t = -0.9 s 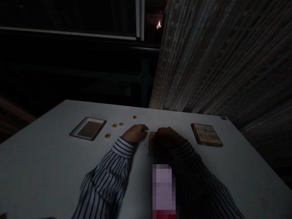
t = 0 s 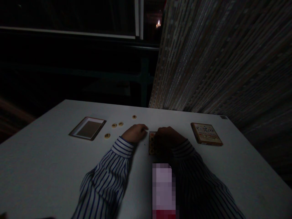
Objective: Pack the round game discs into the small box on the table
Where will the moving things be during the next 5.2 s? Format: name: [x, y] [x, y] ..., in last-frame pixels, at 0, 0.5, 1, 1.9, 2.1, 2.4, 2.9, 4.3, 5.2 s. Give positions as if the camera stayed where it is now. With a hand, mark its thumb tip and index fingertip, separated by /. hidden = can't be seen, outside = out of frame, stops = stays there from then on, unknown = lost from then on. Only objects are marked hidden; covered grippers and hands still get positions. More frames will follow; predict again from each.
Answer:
round wooden game disc: [134, 117] [134, 117] [134, 117] [134, 117] [134, 117] hidden hidden [136, 113] [144, 108]
left hand: [146, 132]/[149, 129] [146, 132]/[149, 130] [146, 129]/[145, 133] [138, 120]/[137, 122] [137, 119]/[136, 120] [136, 117]/[133, 114] [137, 116]/[134, 112] [137, 114]/[135, 111] [147, 110]/[146, 103]
right hand: [158, 136]/[158, 138] [165, 132]/[164, 134] [166, 130]/[166, 132] [158, 119]/[156, 120] [153, 116]/[152, 116] [153, 115]/[152, 112] [156, 114]/[154, 112] [157, 115]/[155, 112] [159, 113]/[157, 110]

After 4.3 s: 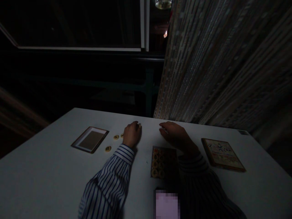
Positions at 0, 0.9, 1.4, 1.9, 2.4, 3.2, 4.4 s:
round wooden game disc: [139, 125] [147, 122] [158, 128] [152, 130] [153, 131] [157, 133] [159, 132]
left hand: [141, 126]/[139, 122] [150, 124]/[149, 116] [160, 131]/[160, 123] [157, 132]/[154, 128] [159, 134]/[156, 130] [158, 130]/[156, 131] [158, 129]/[158, 130]
right hand: [161, 129]/[160, 125] [163, 128]/[162, 124] [172, 124]/[170, 120] [167, 128]/[164, 123] [164, 131]/[160, 126] [164, 133]/[160, 132] [164, 133]/[162, 136]

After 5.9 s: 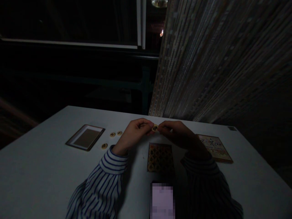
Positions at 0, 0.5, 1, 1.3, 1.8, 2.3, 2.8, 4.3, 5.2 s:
round wooden game disc: [155, 128] [156, 129] [155, 129] [155, 129] [154, 127] [154, 127] [156, 128] [159, 137] [157, 138]
left hand: [154, 125]/[154, 126] [155, 126]/[156, 127] [154, 126]/[155, 128] [154, 127]/[156, 126] [154, 125]/[154, 125] [153, 125]/[154, 125] [154, 125]/[155, 126] [144, 141]/[144, 139] [148, 150]/[150, 145]
right hand: [159, 129]/[157, 132] [160, 130]/[158, 132] [160, 130]/[158, 132] [160, 129]/[158, 131] [159, 130]/[154, 126] [158, 132]/[153, 126] [155, 133]/[154, 126] [160, 141]/[158, 135] [158, 142]/[157, 138]

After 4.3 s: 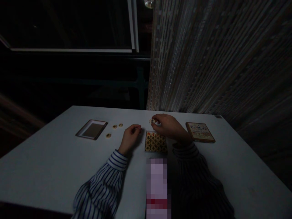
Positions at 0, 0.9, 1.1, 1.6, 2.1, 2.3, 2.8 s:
round wooden game disc: [152, 122] [152, 125] [152, 126] [152, 128] [152, 131] [152, 132] hidden
left hand: [141, 127]/[141, 127] [145, 136]/[147, 133] stops
right hand: [153, 124]/[152, 121] [152, 127]/[152, 125] [152, 128]/[152, 126] [152, 130]/[152, 128] [151, 132]/[153, 132] stops

